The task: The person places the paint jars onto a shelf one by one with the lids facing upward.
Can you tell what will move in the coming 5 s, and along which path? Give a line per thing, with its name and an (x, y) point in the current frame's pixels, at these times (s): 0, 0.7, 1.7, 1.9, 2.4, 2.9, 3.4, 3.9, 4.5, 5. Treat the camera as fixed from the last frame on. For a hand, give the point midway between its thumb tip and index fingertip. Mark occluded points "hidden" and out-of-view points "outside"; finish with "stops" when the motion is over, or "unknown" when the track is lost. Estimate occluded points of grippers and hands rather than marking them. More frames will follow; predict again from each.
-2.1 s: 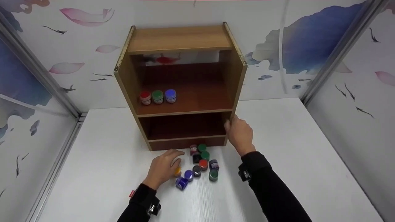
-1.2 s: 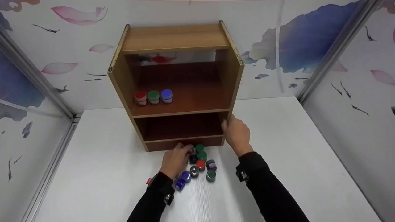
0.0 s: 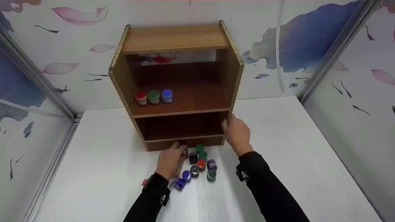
pink paint jar: (185, 154) (185, 156) (184, 154) (184, 154) (184, 154) (184, 152) (192, 150) (197, 137) (190, 105) (183, 94)
left hand: (190, 152) (192, 155) (188, 153) (189, 152) (189, 151) (191, 149) (200, 147) (204, 134) (197, 103) (190, 91)

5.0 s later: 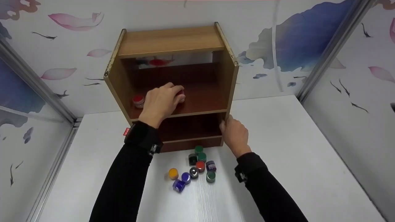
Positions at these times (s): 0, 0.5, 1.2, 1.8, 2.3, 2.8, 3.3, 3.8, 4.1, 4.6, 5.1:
yellow paint jar: (173, 174) (173, 174) (173, 174) (173, 174) (173, 174) (173, 174) (173, 174) (174, 172) (174, 171) (176, 167) (178, 167)
left hand: (187, 94) (185, 95) (184, 89) (189, 106) (194, 145) (182, 162) (183, 171) (181, 173) (180, 170) (182, 163) (184, 162)

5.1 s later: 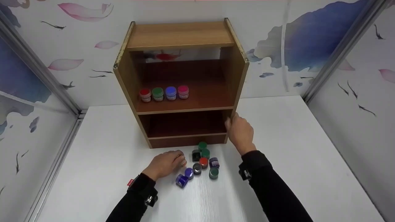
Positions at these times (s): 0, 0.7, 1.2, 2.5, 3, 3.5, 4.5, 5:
yellow paint jar: (182, 162) (184, 156) (183, 149) (198, 107) (199, 90) (199, 90) (197, 92) (196, 92)
left hand: (187, 157) (190, 154) (189, 144) (204, 103) (206, 88) (206, 88) (205, 86) (199, 99)

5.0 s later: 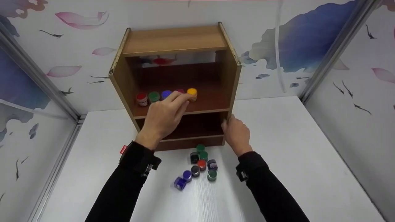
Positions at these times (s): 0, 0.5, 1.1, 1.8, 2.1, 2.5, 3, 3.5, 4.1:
left hand: (194, 102) (198, 142) (197, 155) (197, 158) (196, 160) (196, 161) (195, 161) (196, 158) (196, 153)

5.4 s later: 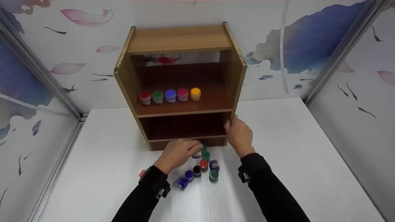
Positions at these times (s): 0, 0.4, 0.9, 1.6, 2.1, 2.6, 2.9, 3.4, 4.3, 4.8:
black paint jar: (197, 153) (201, 147) (208, 133) (209, 97) stops
left hand: (205, 147) (210, 142) (217, 130) (217, 94) (217, 92) (217, 92) (219, 89) (205, 121) (203, 147) (207, 150)

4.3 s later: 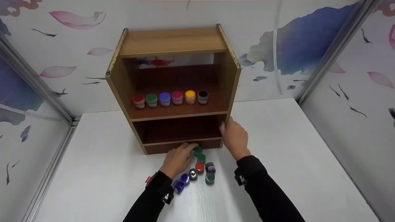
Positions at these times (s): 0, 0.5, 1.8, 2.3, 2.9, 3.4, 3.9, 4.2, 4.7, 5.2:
green paint jar: (198, 151) (198, 151) (191, 157) (190, 157) (192, 159) (192, 158) (189, 156) (187, 155) (189, 152) (197, 144)
left hand: (198, 150) (203, 153) (197, 156) (197, 156) (201, 157) (200, 157) (197, 155) (194, 152) (198, 150) (205, 142)

